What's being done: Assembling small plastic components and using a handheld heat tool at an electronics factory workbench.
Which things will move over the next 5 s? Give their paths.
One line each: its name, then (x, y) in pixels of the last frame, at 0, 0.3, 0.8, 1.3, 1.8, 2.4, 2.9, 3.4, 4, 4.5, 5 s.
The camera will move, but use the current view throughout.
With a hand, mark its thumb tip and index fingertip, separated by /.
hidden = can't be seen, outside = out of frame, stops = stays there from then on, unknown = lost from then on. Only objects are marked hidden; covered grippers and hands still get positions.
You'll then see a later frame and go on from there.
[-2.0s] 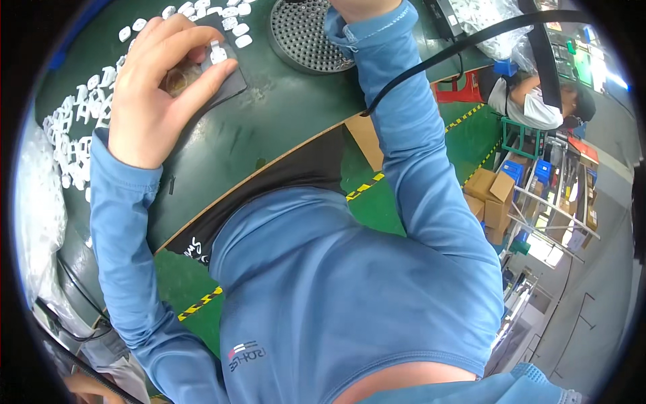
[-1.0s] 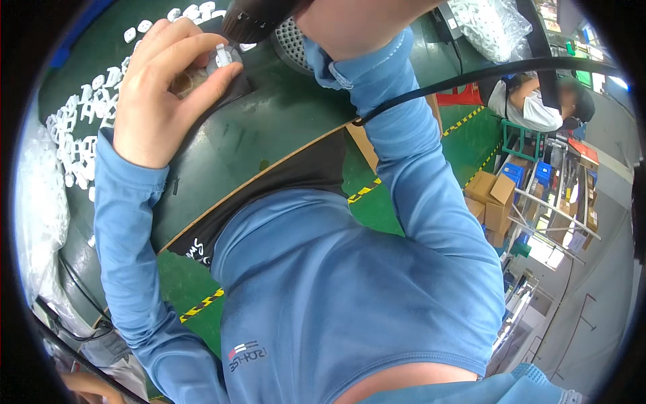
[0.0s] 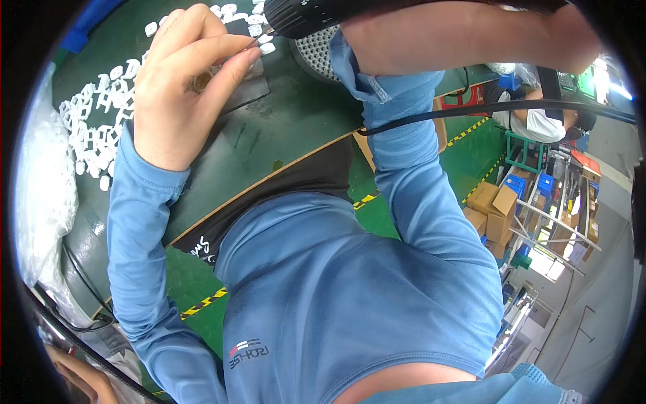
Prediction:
black electric screwdriver: (328, 8) (329, 9) (339, 7) (307, 14) (294, 16) (310, 13) outside (353, 2) outside outside (301, 5)
left hand: (247, 55)/(244, 39) (244, 55)/(240, 40) (258, 68)/(258, 26) (244, 72)/(241, 48) (245, 70)/(237, 48) (246, 68)/(237, 48) (245, 75)/(241, 45) (249, 73)/(245, 44) (251, 69)/(242, 45) (258, 65)/(219, 64) (259, 68)/(226, 61)

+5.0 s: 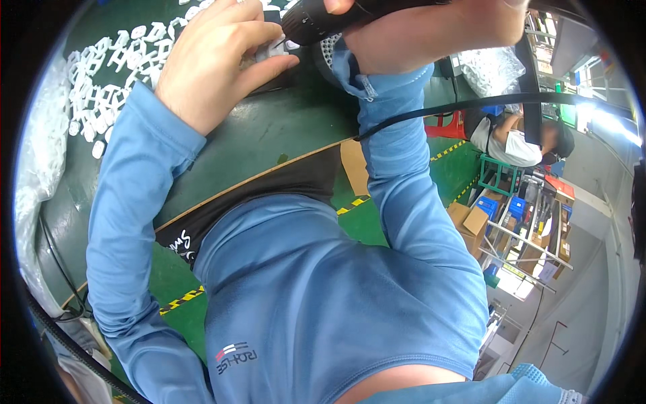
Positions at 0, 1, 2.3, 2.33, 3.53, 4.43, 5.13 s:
black electric screwdriver: (358, 10) hidden outside outside outside outside outside
small white plastic component: (276, 47) hidden (269, 32) (270, 26) outside hidden hidden
left hand: (280, 60)/(253, 46) (229, 54)/(221, 36) (264, 49)/(277, 17) (266, 45)/(276, 12) outside unknown

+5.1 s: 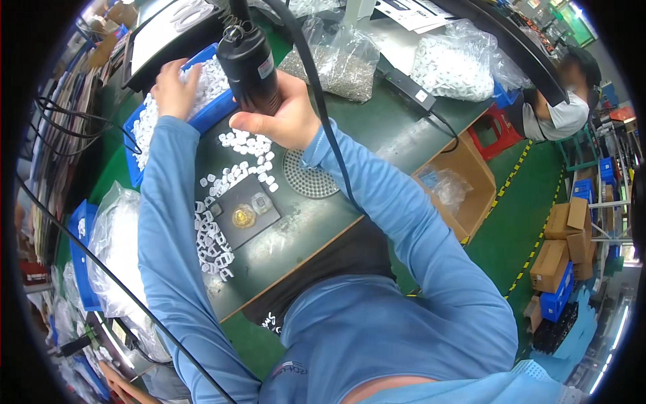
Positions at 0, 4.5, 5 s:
black electric screwdriver: (252, 73) (242, 99) (242, 99)
right hand: (229, 127)/(237, 89) (504, 9)/(506, 9) unknown

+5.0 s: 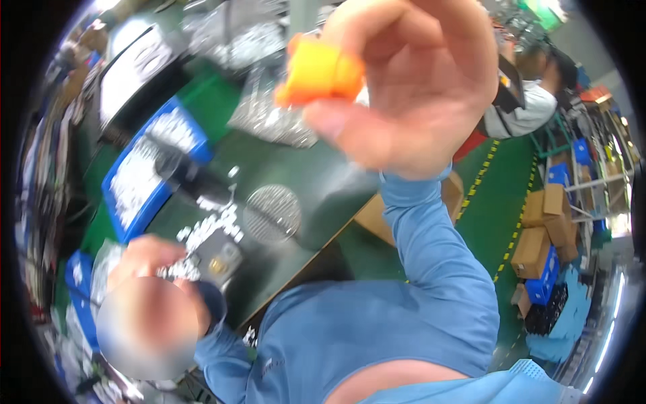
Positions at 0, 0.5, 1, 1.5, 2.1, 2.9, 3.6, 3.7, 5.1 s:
orange plastic ring: (321, 74) (133, 256) (127, 235) (133, 245) (115, 245) (123, 235) (114, 234) (104, 234) (105, 235)
left hand: (175, 286)/(126, 277) (159, 249)/(104, 235) (148, 239)/(97, 224) (149, 250)/(101, 232) (113, 259)/(103, 222) (135, 251)/(107, 206) (133, 245)/(89, 211) (119, 254)/(90, 208) (120, 244)/(79, 217)
right hand: (315, 91)/outside (147, 276)/(81, 195) (146, 240)/(112, 230) (144, 237)/(126, 223) (133, 246)/(95, 235) (132, 217)/(99, 219) (132, 240)/(92, 216) (134, 241)/(88, 210) (161, 310)/(71, 150)

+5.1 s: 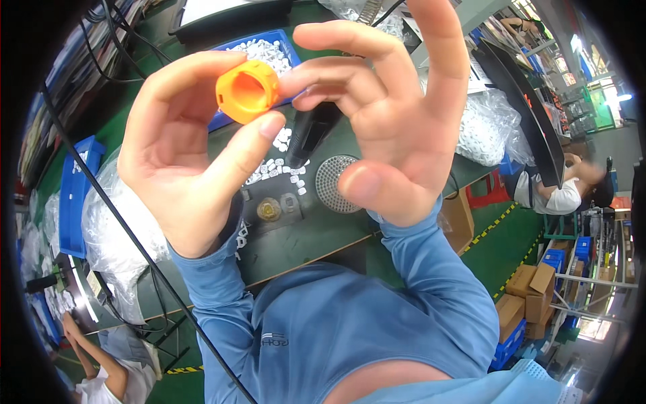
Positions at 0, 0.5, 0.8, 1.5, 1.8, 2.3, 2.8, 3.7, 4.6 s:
orange plastic ring: (247, 92) (301, 135) (324, 169) (278, 132) (280, 157) (272, 153) (273, 153) (175, 94) (250, 121)
left hand: (262, 114)/(219, 46) (283, 158)/(304, 102) (316, 176)/(330, 134) (268, 169)/(289, 94) (283, 176)/(295, 111) (285, 189)/(290, 105) (275, 182)/(289, 110) (205, 92)/(101, 31) (265, 124)/(263, 51)
right hand: (348, 216)/outside (466, 214)/outside (476, 250)/(391, 25) (308, 275)/(262, 239) (305, 278)/(280, 254) (302, 277)/(276, 256) (303, 275)/(275, 250) (279, 169)/(269, 102) (267, 161)/(277, 87)

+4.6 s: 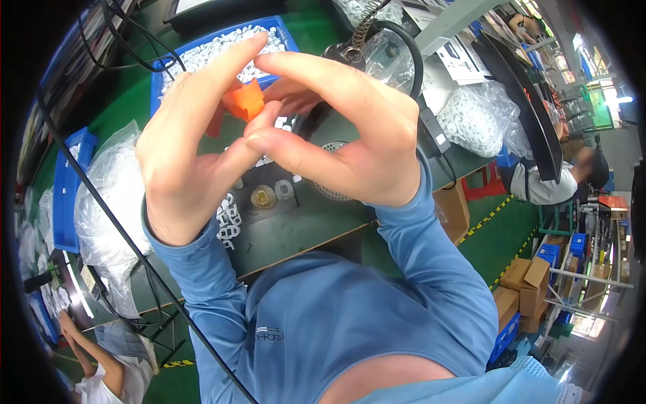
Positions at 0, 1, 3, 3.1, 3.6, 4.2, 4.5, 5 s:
left hand: (260, 106)/(260, 30) (184, 79)/(180, 49) (391, 268)/(381, 248) (391, 264)/(382, 246) (376, 276)/(373, 263) (323, 292)/(327, 287) (351, 326)/(384, 295) (349, 314)/(378, 285)
right hand: (261, 143)/(273, 65) (545, 107)/(546, 107) (392, 350)/(327, 347) (389, 350)/(324, 345) (375, 357)/(316, 345) (369, 317)/(334, 303) (311, 294)/(308, 285) (301, 288)/(304, 280)

